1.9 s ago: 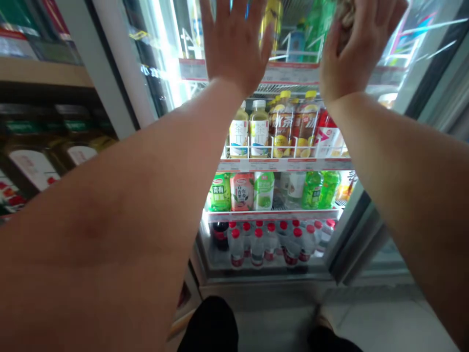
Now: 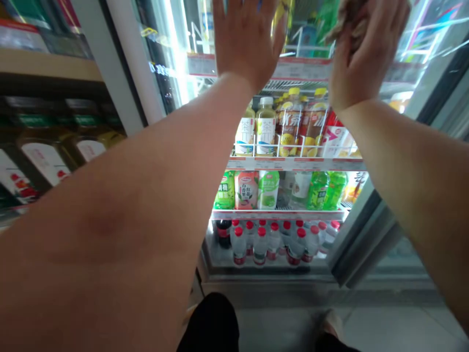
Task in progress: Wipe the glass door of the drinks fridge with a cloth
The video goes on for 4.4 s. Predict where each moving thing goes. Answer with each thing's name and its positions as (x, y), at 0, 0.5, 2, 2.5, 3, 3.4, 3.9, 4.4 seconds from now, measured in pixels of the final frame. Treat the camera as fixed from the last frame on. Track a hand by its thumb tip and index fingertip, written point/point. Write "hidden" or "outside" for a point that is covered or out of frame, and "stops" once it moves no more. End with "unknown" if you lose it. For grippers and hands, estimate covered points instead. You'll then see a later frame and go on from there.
beige and brown cloth: (352, 23) (355, 22) (301, 29) (319, 28) (329, 28) (360, 24) (306, 54) (302, 57)
left hand: (285, 14)/outside (278, 20)/outside (267, 31)/outside (268, 27)/outside (269, 31)/outside (267, 33)/outside (270, 30)/outside (270, 30)/outside
right hand: (345, 29)/(348, 16) (341, 39)/(348, 16) (316, 30)/outside (316, 42)/outside (320, 44)/outside (341, 32)/outside (306, 63)/(315, 17) (306, 68)/(308, 27)

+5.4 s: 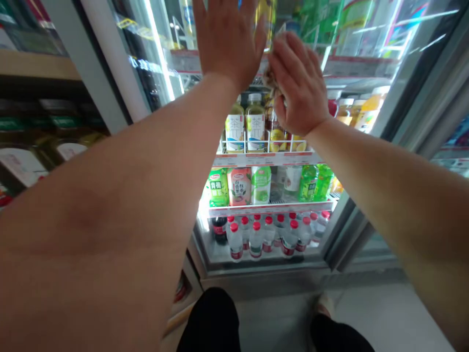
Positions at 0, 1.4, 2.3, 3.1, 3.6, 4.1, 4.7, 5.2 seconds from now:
beige and brown cloth: (272, 76) (294, 60) (282, 74) (285, 73) (289, 66) (277, 33) (285, 46) (285, 53)
left hand: (258, 25)/outside (254, 32)/outside (254, 33)/outside (255, 38)/outside (256, 86)/(272, 41) (257, 85)/(264, 26) (251, 81)/(261, 29) (251, 81)/(259, 30)
right hand: (280, 87)/(269, 49) (293, 74)/(288, 38) (287, 84)/(277, 51) (289, 81)/(278, 55) (292, 78)/(284, 51) (290, 34)/outside (291, 52)/(284, 25) (289, 66)/(283, 37)

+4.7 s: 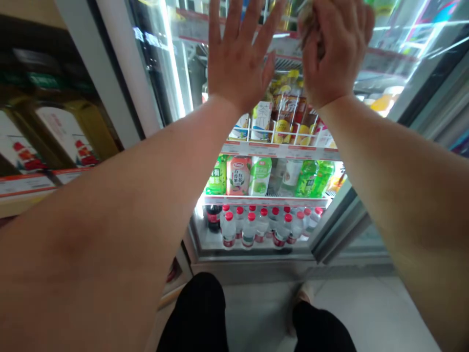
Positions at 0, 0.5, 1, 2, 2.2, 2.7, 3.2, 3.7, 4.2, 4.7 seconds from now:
beige and brown cloth: (308, 22) (306, 31) (291, 54) (288, 45) (293, 70) (294, 66) (308, 67) (295, 63) (283, 21) (285, 30)
left hand: (265, 60)/outside (265, 60)/outside (263, 63)/outside (282, 91)/(313, 60) (277, 84)/(305, 70) (298, 79)/(313, 46) (302, 94)/(334, 64) (288, 90)/(309, 74) (263, 71)/(296, 28) (265, 53)/outside
right hand: (313, 30)/outside (309, 47)/(306, 11) (295, 62)/(288, 32) unknown

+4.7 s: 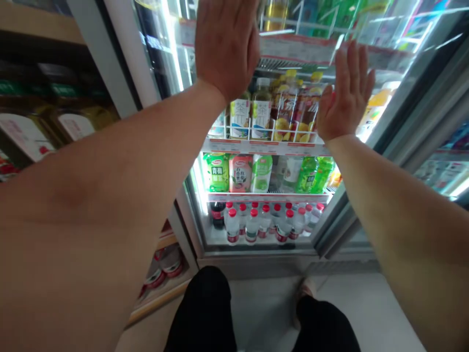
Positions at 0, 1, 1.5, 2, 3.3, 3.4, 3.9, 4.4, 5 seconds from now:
beige and brown cloth: (280, 33) (284, 48) (267, 11) (279, 32) (276, 34) (273, 34) outside (278, 60) (260, 16)
left hand: (262, 55)/outside (267, 75)/(292, 47) (259, 59)/(280, 19) (264, 67)/(288, 34) (260, 64)/(283, 26) (261, 68)/(284, 37) (256, 58)/(271, 6) (266, 84)/(290, 53) (261, 69)/(278, 22)
right hand: (327, 90)/(339, 51) (327, 90)/(339, 51) (327, 91)/(337, 51) (327, 90)/(338, 52) (302, 59)/(305, 15) stops

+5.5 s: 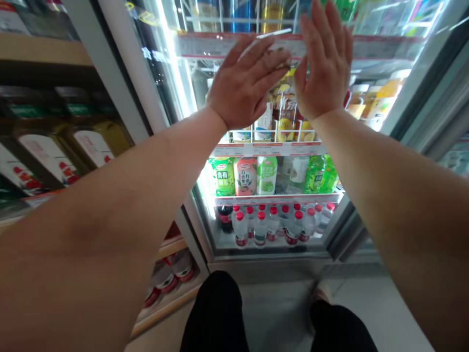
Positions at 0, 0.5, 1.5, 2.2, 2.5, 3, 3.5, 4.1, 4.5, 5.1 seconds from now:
beige and brown cloth: (277, 63) (274, 47) (268, 40) (266, 37) (274, 52) (264, 35) (260, 38) (335, 32) (337, 37) (305, 89)
left hand: (263, 91)/(291, 59) (266, 87)/(290, 51) (271, 91)/(288, 45) (265, 74)/(282, 41) (270, 82)/(288, 60) (271, 76)/(268, 46) (268, 91)/(269, 26) (272, 83)/(286, 46) (265, 81)/(288, 46) (265, 82)/(279, 52)
right hand: (303, 59)/(302, 17) (303, 59)/(303, 17) (304, 58)/(304, 18) (305, 57)/(303, 17) (305, 62)/(303, 20) (281, 96)/(262, 59) (249, 95)/(244, 71) (328, 71)/(316, 36) (310, 85)/(323, 35) (294, 123)/(288, 95)

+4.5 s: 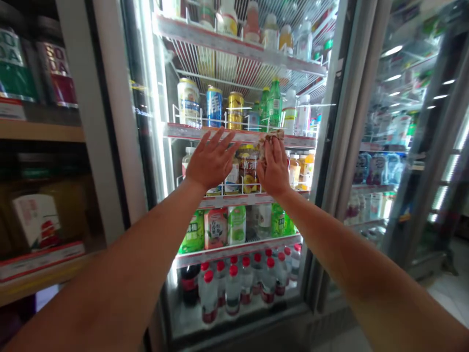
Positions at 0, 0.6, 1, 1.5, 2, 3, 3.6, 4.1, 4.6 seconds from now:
beige and brown cloth: (271, 141) (259, 164) (250, 156) (255, 150) (269, 148) (251, 157) (258, 156) (255, 158) (252, 162)
right hand: (261, 161)/(264, 139) (255, 184)/(248, 168) (251, 173)/(245, 156) (255, 171)/(250, 154) (260, 169)/(257, 152) (253, 176)/(245, 162) (258, 175)/(251, 159) (256, 178)/(249, 162) (253, 181)/(246, 166)

